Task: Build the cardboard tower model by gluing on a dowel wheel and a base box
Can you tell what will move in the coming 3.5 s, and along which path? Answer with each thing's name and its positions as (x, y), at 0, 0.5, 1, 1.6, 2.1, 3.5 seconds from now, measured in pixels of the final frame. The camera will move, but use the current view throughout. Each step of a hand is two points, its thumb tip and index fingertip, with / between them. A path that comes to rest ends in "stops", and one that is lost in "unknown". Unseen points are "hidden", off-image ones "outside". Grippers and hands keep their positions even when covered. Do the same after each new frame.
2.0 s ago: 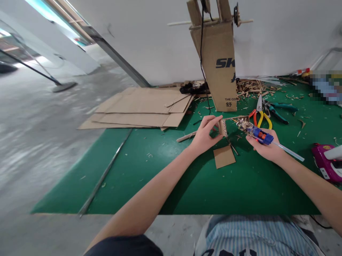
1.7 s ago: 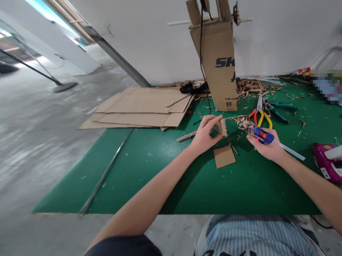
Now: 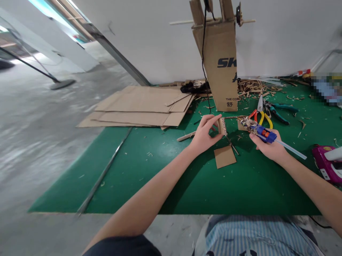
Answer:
blue hot glue gun: (263, 134) (265, 132) (265, 131) (266, 130) hidden (268, 127)

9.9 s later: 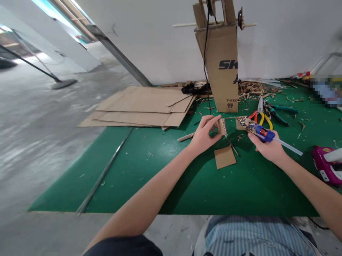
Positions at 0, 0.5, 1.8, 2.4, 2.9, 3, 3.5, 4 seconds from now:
blue hot glue gun: (262, 133) (261, 134) hidden (269, 125) stops

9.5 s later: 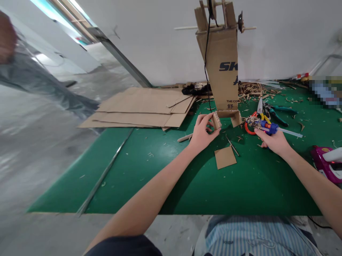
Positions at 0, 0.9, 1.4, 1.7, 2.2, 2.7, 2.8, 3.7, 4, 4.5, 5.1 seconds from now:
blue hot glue gun: (266, 127) (265, 128) (266, 128) (266, 128) (266, 128) (269, 127) (274, 123) (270, 121) (274, 122) stops
U-shaped folded cardboard piece: (228, 114) (227, 114) (226, 114) (227, 114) (227, 115) (228, 115) (227, 114) (223, 111) (228, 113) (238, 116) (245, 114)
left hand: (218, 129)/(215, 114) (217, 129)/(214, 114) (217, 128)/(214, 114) (217, 128)/(214, 114) (216, 129)/(214, 113) (217, 129)/(215, 113) (218, 128)/(214, 113) (216, 124)/(214, 118) (220, 128)/(219, 123) (218, 128)/(225, 122) (222, 102)/(216, 96)
right hand: (252, 130)/(259, 135) (253, 130)/(257, 136) (252, 130)/(257, 136) (253, 131)/(257, 136) (253, 130)/(258, 137) (254, 128)/(258, 133) (260, 122)/(261, 127) (269, 125)/(272, 112) (242, 132)/(243, 127) (236, 124)/(238, 125) (242, 122)/(243, 127)

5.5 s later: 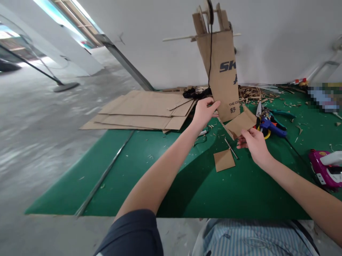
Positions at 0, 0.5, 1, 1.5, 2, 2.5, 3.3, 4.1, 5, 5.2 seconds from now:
U-shaped folded cardboard piece: (241, 124) (243, 120) (245, 120) (245, 120) (244, 120) (244, 120) (242, 121) (243, 121) (236, 120) (229, 122)
cardboard tower with dowel wheel: (221, 70) (211, 70) (215, 59) (217, 56) (219, 55) (221, 56) (222, 57) (224, 58) (215, 63) (215, 69)
right hand: (240, 129)/(243, 135) (244, 125)/(246, 125) (243, 126)/(246, 126) (244, 126)/(246, 126) (243, 125)/(246, 127) (242, 127)/(245, 127) (241, 127)/(245, 127) (241, 127)/(245, 128) (238, 127)/(241, 128) (233, 138)/(232, 134)

